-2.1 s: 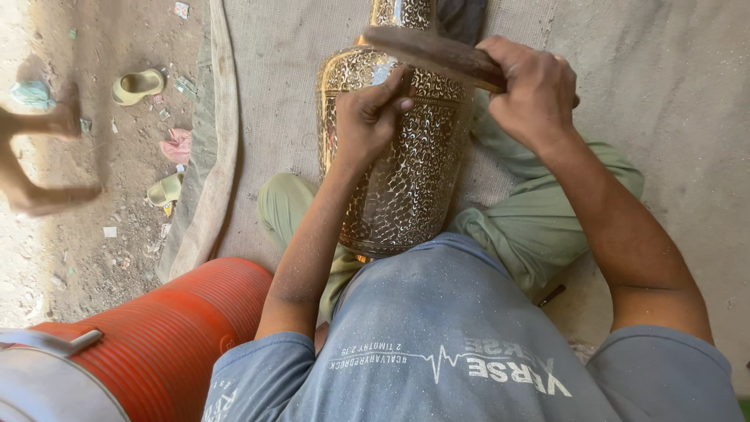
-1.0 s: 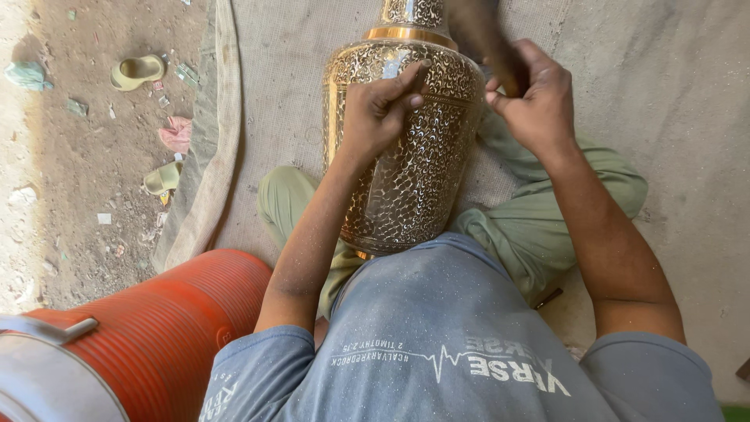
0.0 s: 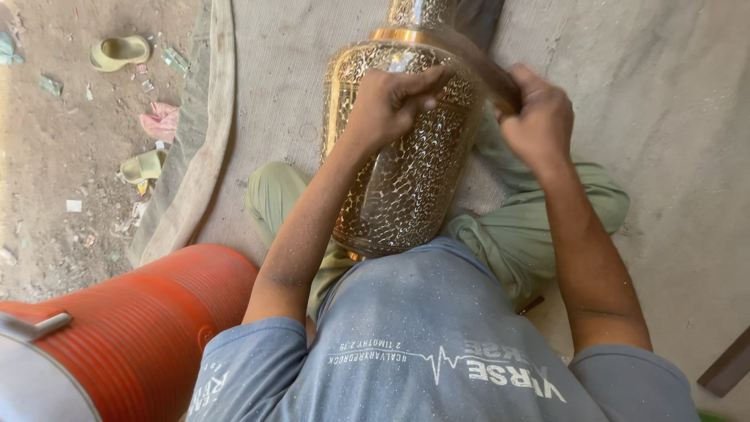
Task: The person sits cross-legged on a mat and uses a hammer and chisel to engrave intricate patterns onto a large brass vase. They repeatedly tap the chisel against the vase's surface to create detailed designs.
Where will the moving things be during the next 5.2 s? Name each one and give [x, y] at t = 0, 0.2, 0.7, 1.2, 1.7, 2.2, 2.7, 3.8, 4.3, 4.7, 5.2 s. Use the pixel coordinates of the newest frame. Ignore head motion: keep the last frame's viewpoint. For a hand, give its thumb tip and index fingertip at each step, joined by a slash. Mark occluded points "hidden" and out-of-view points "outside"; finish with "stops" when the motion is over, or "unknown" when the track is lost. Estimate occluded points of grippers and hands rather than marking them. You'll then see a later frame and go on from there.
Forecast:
dark wooden mallet stick: [486, 73] [500, 74] [480, 79] [487, 60] [469, 52] [484, 50] [484, 74] [487, 53] [489, 69] [541, 102] [501, 118]
small metal chisel: [437, 84] [439, 85] [412, 89] [407, 94] [407, 95] [407, 95] [406, 96] [410, 94] [407, 95] [411, 47] [446, 55]
left hand: [434, 91]/[450, 74] [433, 90]/[449, 72] [418, 108]/[413, 76] [418, 107]/[409, 80] [416, 108]/[409, 81] [416, 111]/[409, 80] [415, 109]/[412, 91] [416, 109]/[414, 87] [416, 111]/[406, 84] [416, 73]/[413, 34] [441, 79]/[454, 43]
right hand: [496, 103]/[504, 79] [496, 110]/[502, 83] [508, 87]/[503, 82] [502, 60]/[483, 30] [493, 68]/[477, 46] [494, 77]/[477, 57] [495, 81]/[483, 64] [501, 68]/[494, 64] [504, 66]/[494, 63] [498, 146]/[522, 123] [482, 160]/[502, 140]

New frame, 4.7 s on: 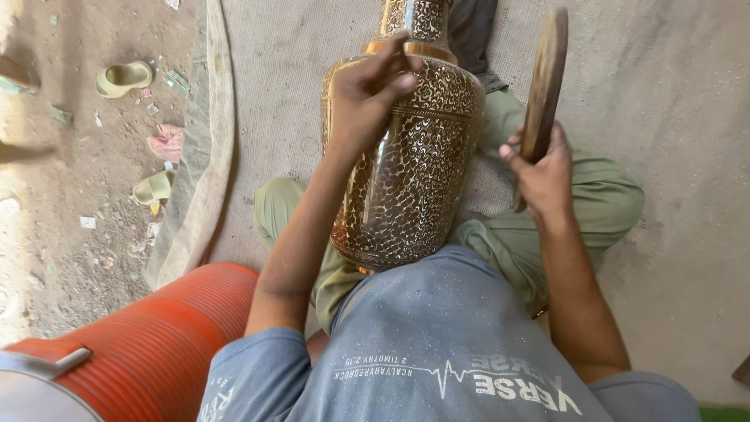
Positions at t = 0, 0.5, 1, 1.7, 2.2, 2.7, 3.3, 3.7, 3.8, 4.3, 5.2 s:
dark wooden mallet stick: [543, 100] [503, 118] [485, 102] [495, 119] [488, 39] [478, 100] [476, 104] [479, 107] [462, 95] [478, 112] [475, 102]
small metal chisel: [402, 56] [438, 61] [407, 104] [382, 119] [396, 131] [395, 134] [394, 136] [393, 137] [394, 131] stops
left hand: [409, 82]/[403, 43] [435, 86]/[445, 48] [413, 117]/[406, 84] [393, 140]/[377, 106] [404, 143]/[395, 113] [402, 139]/[393, 112] [402, 143]/[394, 115] stops
right hand: [501, 147]/[524, 122] [486, 162]/[505, 140] [506, 127]/[511, 103] [493, 158]/[514, 138] [493, 101]/[488, 71] [487, 98]/[468, 85] [482, 107]/[464, 95] [485, 110]/[472, 97] [487, 110]/[474, 97] [487, 113]/[477, 96] [478, 110]/[472, 91]

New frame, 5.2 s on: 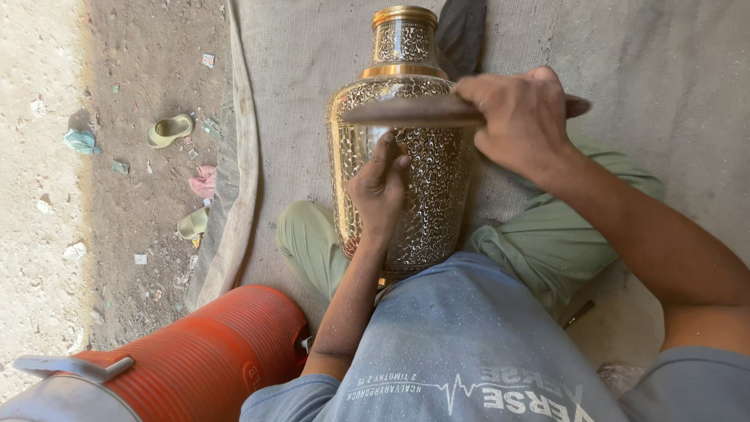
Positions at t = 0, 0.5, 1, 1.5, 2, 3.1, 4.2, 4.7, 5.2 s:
dark wooden mallet stick: [462, 110] [485, 113] [492, 75] [517, 131] [466, 133] [460, 136] [458, 133] [458, 128] [464, 106]
small metal chisel: [394, 145] [394, 146] [398, 148] [350, 151] [401, 156] [400, 162] [396, 158] [400, 156] [404, 152]
left hand: [400, 157]/[393, 133] [403, 158]/[392, 133] [403, 159]/[394, 132] [368, 165]/[349, 138] [409, 164]/[397, 136] [403, 167]/[395, 142] [400, 169]/[396, 143] [402, 167]/[398, 142] [405, 161]/[402, 136]
right hand: [466, 117]/[458, 100] [486, 116]/[477, 103] [499, 105]/[496, 77] [485, 180]/[508, 161] [479, 160]/[489, 130] [472, 137]/[455, 119] [475, 140]/[472, 126] [481, 140]/[482, 140] [474, 133]/[469, 114]

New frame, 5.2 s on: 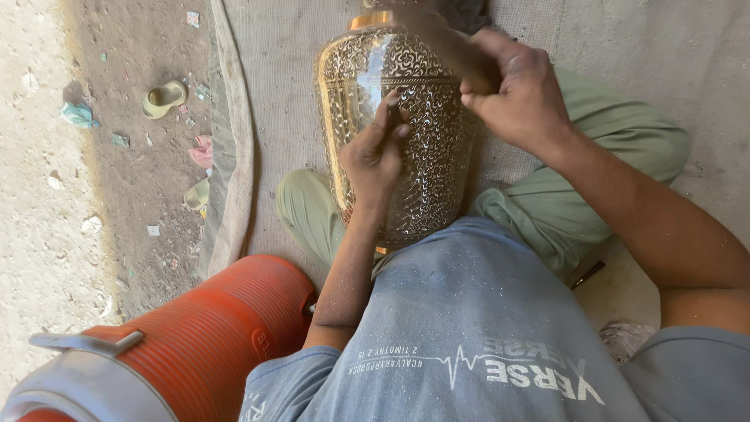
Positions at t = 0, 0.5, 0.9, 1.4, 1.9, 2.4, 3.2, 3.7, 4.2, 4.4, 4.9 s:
dark wooden mallet stick: [462, 56] [475, 89] [462, 89] [445, 93] [446, 71] [452, 100] [442, 68] [496, 52] [458, 86] [469, 93] [440, 75]
small metal chisel: [396, 113] [395, 122] [392, 121] [393, 125] [391, 123] [391, 127] [388, 128] [392, 120] [387, 128] stops
left hand: [399, 123]/[393, 95] [403, 134]/[395, 106] [395, 131]/[391, 104] [394, 133]/[390, 107] [394, 137]/[389, 108] [391, 137]/[391, 115] [390, 135]/[392, 114] [395, 130]/[392, 101] [396, 140]/[389, 110] stops
right hand: [474, 87]/[467, 65] [497, 96]/[490, 71] [473, 89]/[457, 64] [464, 98]/[454, 75] [470, 99]/[458, 90] [467, 108]/[457, 83] [466, 114]/[456, 102] [468, 90]/[474, 62] [496, 108]/[489, 92] [481, 104]/[473, 81] [475, 103]/[453, 89]

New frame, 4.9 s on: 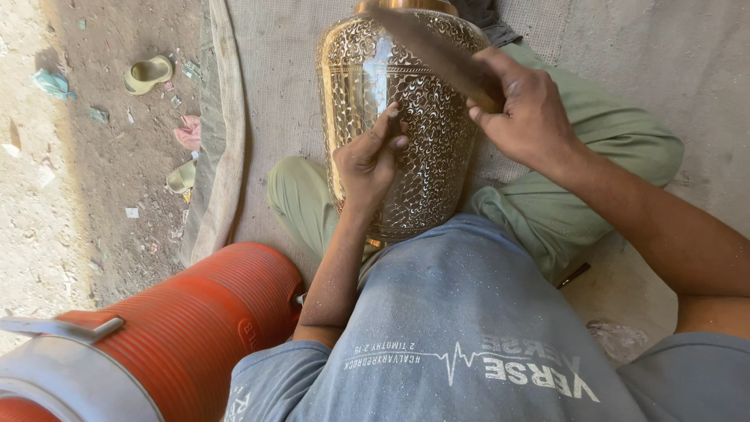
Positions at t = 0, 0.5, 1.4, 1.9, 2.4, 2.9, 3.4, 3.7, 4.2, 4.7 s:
dark wooden mallet stick: [455, 68] [466, 103] [463, 107] [453, 87] [521, 49] [463, 91] [487, 49] [461, 105] [461, 87] [468, 112]
right hand: [487, 99]/[467, 84] [486, 105]/[467, 83] [480, 113]/[475, 103] [488, 111]/[478, 108] [491, 84]/[504, 53] [496, 108]/[496, 94] [478, 105]/[480, 76] [479, 108]/[466, 85] [480, 110]/[471, 89] [480, 120]/[468, 93]

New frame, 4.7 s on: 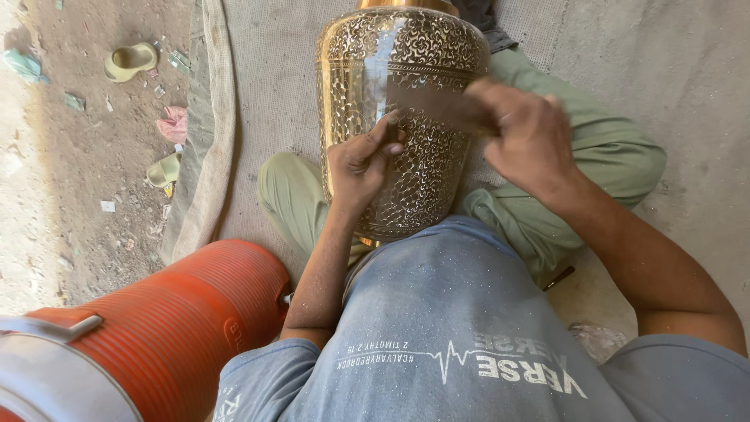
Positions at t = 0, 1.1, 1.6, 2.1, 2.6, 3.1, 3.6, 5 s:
dark wooden mallet stick: [469, 114] [474, 111] [461, 85] [458, 95] [424, 73] [451, 103] [434, 96] [475, 108]
small metal chisel: [394, 131] [398, 127] [406, 124] [389, 141] stops
left hand: [396, 142]/[396, 114] [397, 137]/[400, 113] [401, 132]/[409, 112] [395, 150]/[384, 123] stops
right hand: [480, 123]/[470, 95] [499, 119]/[490, 100] [470, 111]/[473, 78] [496, 110]/[485, 85] [458, 98]/[441, 77] [460, 103]/[443, 86] [472, 109]/[454, 90] [482, 110]/[468, 100]

